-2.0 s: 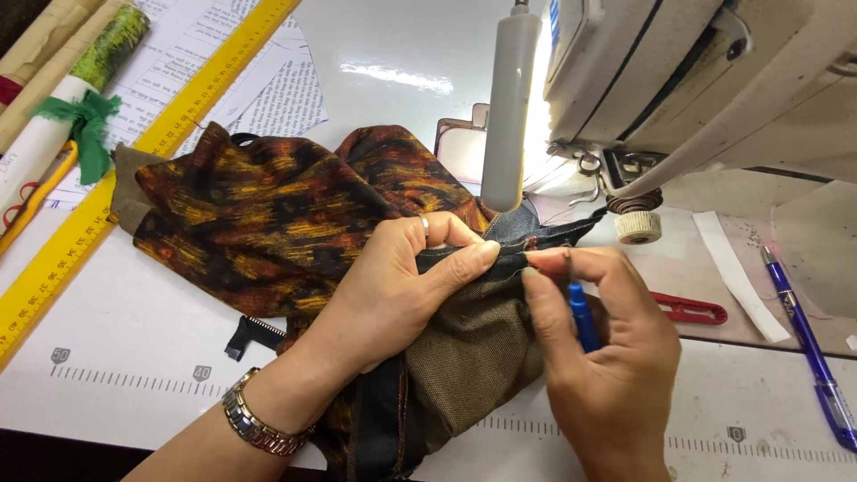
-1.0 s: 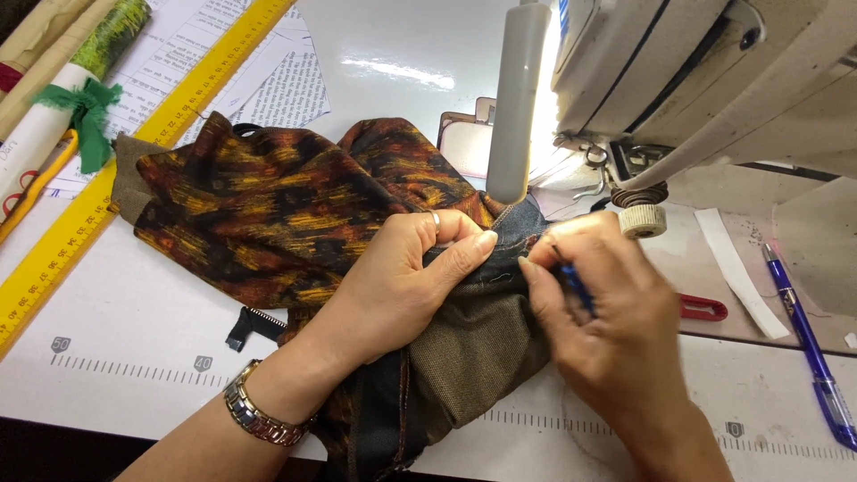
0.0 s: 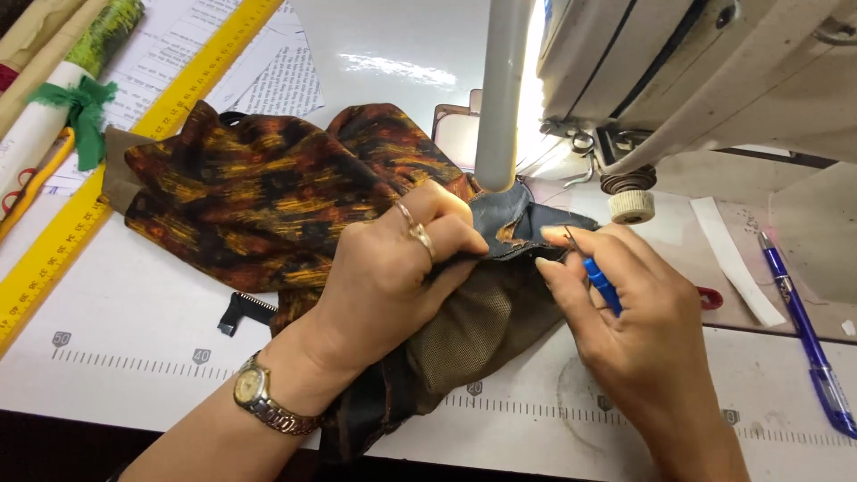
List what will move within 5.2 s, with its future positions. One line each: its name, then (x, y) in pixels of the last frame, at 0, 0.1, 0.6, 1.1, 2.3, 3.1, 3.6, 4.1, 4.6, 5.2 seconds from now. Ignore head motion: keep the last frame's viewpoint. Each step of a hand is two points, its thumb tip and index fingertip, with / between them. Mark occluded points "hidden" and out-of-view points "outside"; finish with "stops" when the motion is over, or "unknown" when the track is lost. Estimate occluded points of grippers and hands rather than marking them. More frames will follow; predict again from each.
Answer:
orange and black patterned garment: (325, 230) (322, 231) (324, 229) (326, 231) (328, 231) (324, 238) (328, 240) (325, 236) (309, 228) (345, 237)
blue seam ripper: (599, 280) (608, 310) (572, 324) (562, 327) (569, 293) (659, 281) (587, 303) (545, 293) (603, 285) (667, 273)
left hand: (476, 244)/(477, 246) (472, 237)/(476, 251) (461, 234)/(463, 272) (461, 234)/(461, 272) (475, 239)/(456, 280) (468, 241)/(453, 282) (469, 246)/(463, 285) (476, 263)/(447, 282) (442, 214)/(451, 233) (522, 242)/(518, 267)
right hand: (548, 264)/(544, 235) (558, 270)/(545, 222) (525, 289)/(517, 243) (515, 292)/(517, 261) (498, 287)/(519, 252) (614, 251)/(619, 259) (526, 286)/(538, 290) (512, 284)/(524, 281) (558, 267)/(548, 258) (622, 248)/(629, 224)

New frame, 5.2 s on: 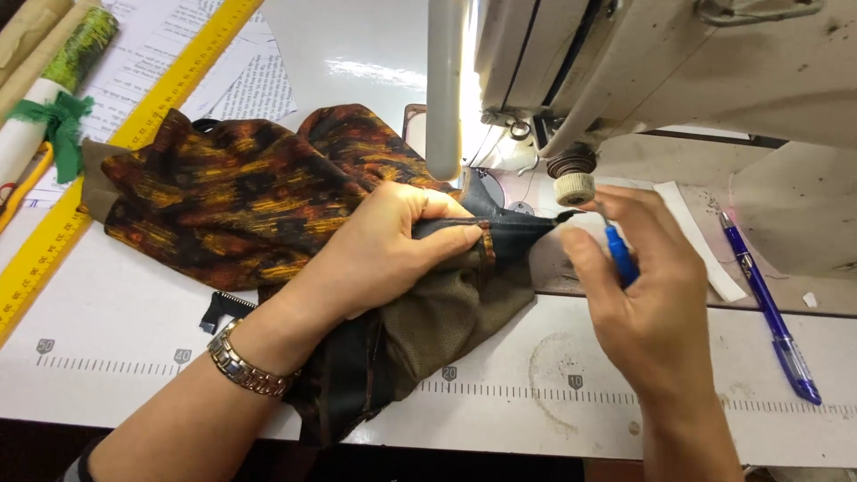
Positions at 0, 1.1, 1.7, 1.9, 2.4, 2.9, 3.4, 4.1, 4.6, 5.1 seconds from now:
blue seam ripper: (617, 252) (542, 297) (540, 296) (541, 296) (538, 302) (535, 298) (496, 238) (546, 304) (538, 306) (535, 306)
left hand: (481, 230)/(481, 254) (473, 222)/(486, 233) (473, 221)/(485, 233) (472, 222)/(484, 233) (470, 220)/(481, 236) (467, 219)/(480, 230) (469, 214)/(482, 243) (466, 216)/(471, 242) (474, 224)/(481, 235) (469, 218)/(478, 236)
right hand: (575, 230)/(582, 208) (501, 263)/(500, 227) (498, 265)/(498, 229) (497, 264)/(496, 229) (496, 262)/(493, 225) (496, 256)/(487, 226) (507, 253)/(493, 222) (506, 254)/(499, 219) (498, 260)/(486, 222) (493, 263)/(484, 223)

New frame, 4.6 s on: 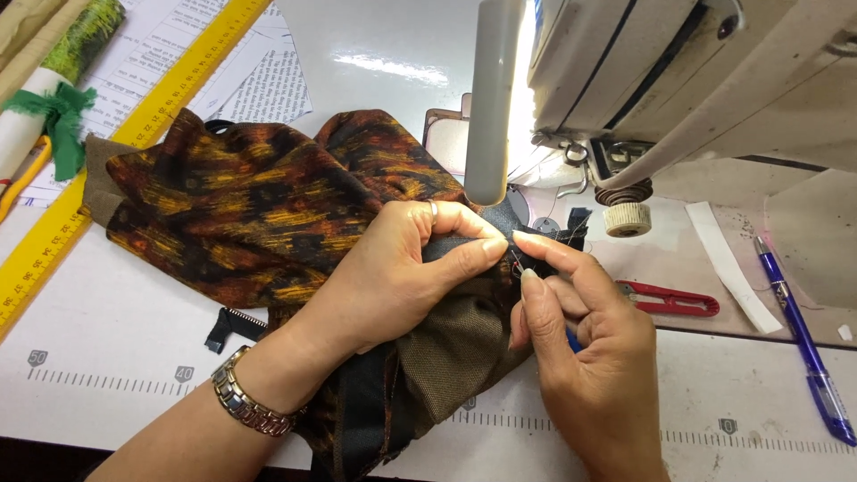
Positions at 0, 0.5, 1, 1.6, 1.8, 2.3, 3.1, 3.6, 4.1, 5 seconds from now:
blue seam ripper: (570, 337) (568, 338) (564, 336) (557, 336) (558, 337) (557, 339) (557, 340) (557, 343) (514, 263) (595, 302)
left hand: (504, 245)/(510, 256) (499, 238)/(505, 257) (498, 239)/(502, 259) (496, 238)/(498, 269) (497, 238)/(497, 268) (496, 239)/(498, 267) (494, 236)/(496, 272) stops
right hand: (527, 285)/(514, 242) (523, 288)/(512, 243) (521, 287)/(508, 244) (522, 285)/(510, 244) (521, 287)/(513, 245) (520, 287)/(510, 246) (520, 289)/(512, 247) (521, 289)/(513, 246) (527, 284)/(515, 243) (609, 252)/(553, 238)

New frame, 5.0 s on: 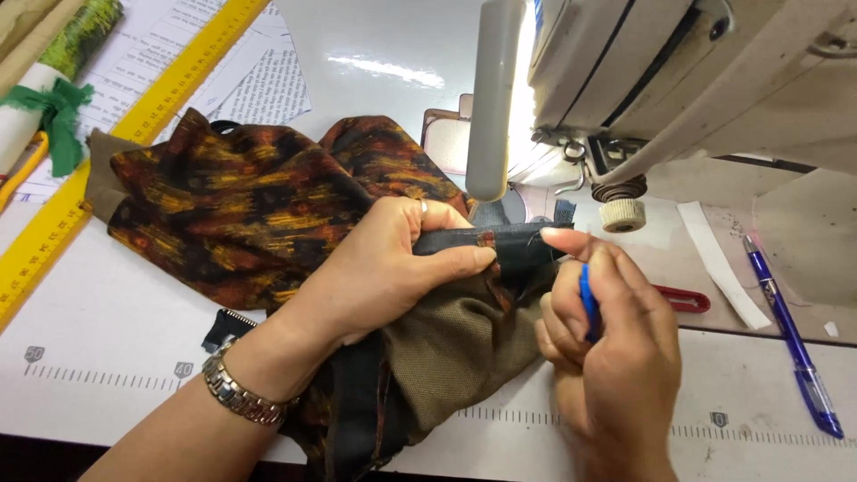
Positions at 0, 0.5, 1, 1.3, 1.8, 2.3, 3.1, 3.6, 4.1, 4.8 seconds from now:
blue seam ripper: (588, 297) (501, 258) (555, 323) (557, 326) (504, 255) (503, 257) (509, 257) (556, 329) (502, 255) (554, 328)
left hand: (494, 254)/(489, 270) (478, 242)/(472, 248) (461, 237)/(473, 253) (476, 254)/(481, 245) (478, 254)/(483, 249) (476, 254)/(480, 246) (479, 243)/(489, 243) (478, 242)/(486, 244) (479, 244)/(487, 245) (483, 242)/(484, 251)
right hand: (601, 249)/(547, 235) (512, 274)/(488, 236) (506, 273)/(494, 229) (509, 275)/(494, 232) (515, 267)/(494, 236) (515, 271)/(494, 232) (520, 273)/(506, 235) (510, 276)/(498, 235) (510, 268)/(493, 234) (506, 275)/(490, 237)

